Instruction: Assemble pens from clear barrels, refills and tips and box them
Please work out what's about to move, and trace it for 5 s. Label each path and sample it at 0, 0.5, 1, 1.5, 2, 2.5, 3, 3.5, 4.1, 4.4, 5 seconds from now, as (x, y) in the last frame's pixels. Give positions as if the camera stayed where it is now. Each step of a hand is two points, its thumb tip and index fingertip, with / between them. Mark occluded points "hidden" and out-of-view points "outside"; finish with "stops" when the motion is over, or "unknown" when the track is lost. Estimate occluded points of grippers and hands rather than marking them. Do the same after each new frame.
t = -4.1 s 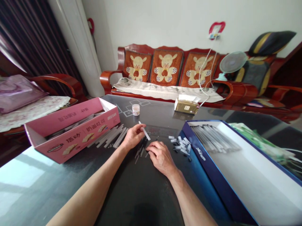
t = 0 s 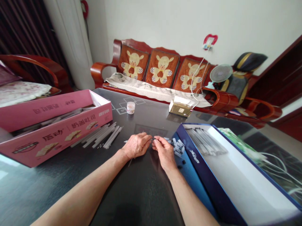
translucent pen barrel: (138, 140) (139, 139) (140, 138) (140, 139) (141, 139) (148, 131) (135, 128) (135, 126) (137, 127) (139, 128) (140, 137)
left hand: (150, 141)/(152, 140) (150, 141)/(151, 141) (151, 142)/(152, 142) (151, 142)/(152, 143) (151, 143)/(151, 144) (146, 133)/(145, 136) (139, 126)/(139, 123) (137, 127)/(138, 123) (141, 126)/(142, 123) (143, 126)/(144, 124) (147, 139)/(152, 135)
right hand: (154, 139)/(154, 137) (153, 140)/(152, 138) (156, 137)/(155, 140) (155, 139)/(154, 141) (155, 138)/(152, 143) (160, 136)/(156, 139) (147, 146)/(143, 145) (141, 154)/(135, 155) (169, 137)/(166, 136) (165, 135)/(164, 136) (160, 135)/(161, 134)

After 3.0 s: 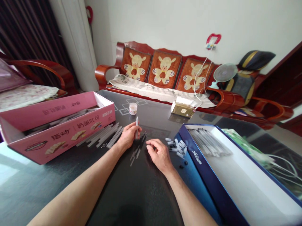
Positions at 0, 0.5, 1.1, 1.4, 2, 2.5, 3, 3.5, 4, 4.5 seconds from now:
translucent pen barrel: (137, 128) (137, 126) (139, 127) (141, 128) (142, 138) (141, 139) (142, 138) (148, 137) (214, 138) (206, 136)
left hand: (141, 127)/(141, 123) (139, 127)/(140, 123) (143, 126)/(144, 123) (145, 127)/(146, 124) (149, 139)/(153, 135) (149, 139)/(149, 142) (149, 140)/(147, 142) (150, 138)/(152, 134) (142, 132)/(147, 123) (136, 129)/(140, 125)
right hand: (149, 146)/(144, 145) (143, 154)/(137, 154) (171, 138)/(168, 137) (167, 136)/(166, 137) (161, 135)/(163, 134) (157, 136)/(158, 134) (156, 136)/(157, 135) (154, 140)/(154, 139) (221, 140)/(219, 140) (205, 136)/(203, 134)

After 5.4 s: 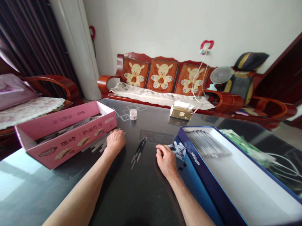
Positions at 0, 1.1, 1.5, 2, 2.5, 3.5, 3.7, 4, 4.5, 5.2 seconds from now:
translucent pen barrel: hidden (144, 144) (149, 144) (145, 141) (137, 136) (136, 137) (136, 139) stops
thin pen refill: hidden hidden hidden hidden hidden (155, 142) (162, 137) (167, 134) (155, 137) hidden
left hand: (121, 136)/(122, 137) (146, 138)/(144, 132) (144, 137)/(143, 133) (152, 144)/(156, 139) (141, 133)/(141, 131) (146, 136)/(147, 131) (147, 138)/(148, 135) (148, 140)/(149, 137) (148, 140)/(150, 136) (147, 139)/(151, 135)
right hand: (160, 150)/(155, 148) (155, 150)/(153, 146) (157, 149)/(154, 147) (159, 147)/(158, 141) (153, 152)/(148, 151) (155, 144)/(153, 143) (168, 130)/(173, 127) (170, 131)/(175, 130) (159, 135)/(160, 134) (157, 138)/(155, 135)

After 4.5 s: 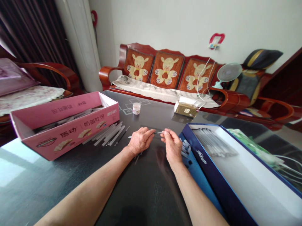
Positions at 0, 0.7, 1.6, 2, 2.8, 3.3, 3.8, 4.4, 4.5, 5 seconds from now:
left hand: (153, 135)/(155, 131) (152, 135)/(156, 130) (153, 136)/(156, 132) (154, 138)/(158, 135) (155, 139)/(157, 136) (155, 139)/(158, 136) (156, 139)/(157, 136) (158, 140)/(158, 140) stops
right hand: (165, 131)/(166, 129) (163, 134)/(161, 131) (166, 141)/(165, 138) (160, 139)/(160, 136) (159, 138)/(160, 136) (158, 138)/(158, 136) (159, 137)/(159, 137) (161, 136)/(159, 143) (162, 135)/(159, 143) (161, 137)/(157, 139)

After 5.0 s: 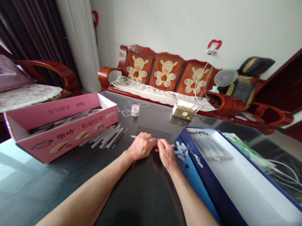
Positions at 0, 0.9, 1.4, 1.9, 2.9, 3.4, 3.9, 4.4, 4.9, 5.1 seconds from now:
translucent pen barrel: (145, 139) (158, 139) (234, 144) (158, 136) (145, 135) (148, 139) stops
left hand: (156, 143)/(155, 143) (154, 141)/(159, 130) (147, 136)/(152, 126) (154, 134)/(155, 132) (150, 134)/(151, 130) (153, 140)/(155, 135) (153, 142)/(155, 140) (153, 142)/(149, 144) stops
right hand: (159, 140)/(155, 142) (163, 140)/(160, 139) (238, 146)/(240, 146) (166, 148)/(167, 147) (175, 145)/(173, 146) (164, 138)/(165, 136) (160, 139)/(162, 137) (159, 139)/(159, 137) (158, 140)/(159, 139) (157, 139)/(158, 140)

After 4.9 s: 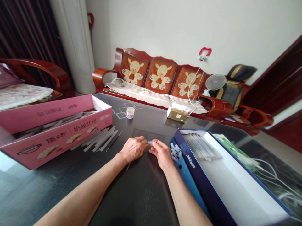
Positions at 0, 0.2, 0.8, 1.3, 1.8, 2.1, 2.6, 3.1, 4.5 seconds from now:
translucent pen barrel: (141, 143) (140, 143) (149, 139) (194, 148) hidden hidden hidden hidden hidden
left hand: (148, 144)/(144, 147) (147, 144)/(143, 146) (148, 142)/(150, 133) (134, 132)/(136, 125) (134, 135)/(137, 132) (135, 135)/(137, 133) (119, 131)/(118, 132) (111, 136)/(110, 137) (137, 130)/(136, 129)
right hand: (152, 142)/(153, 141) (151, 141)/(152, 142) (158, 142)/(155, 141) (200, 151)/(197, 154) (168, 147)/(164, 145) (153, 151)/(149, 149) (153, 151)/(149, 150) (153, 151)/(149, 150) (145, 159)/(136, 156)

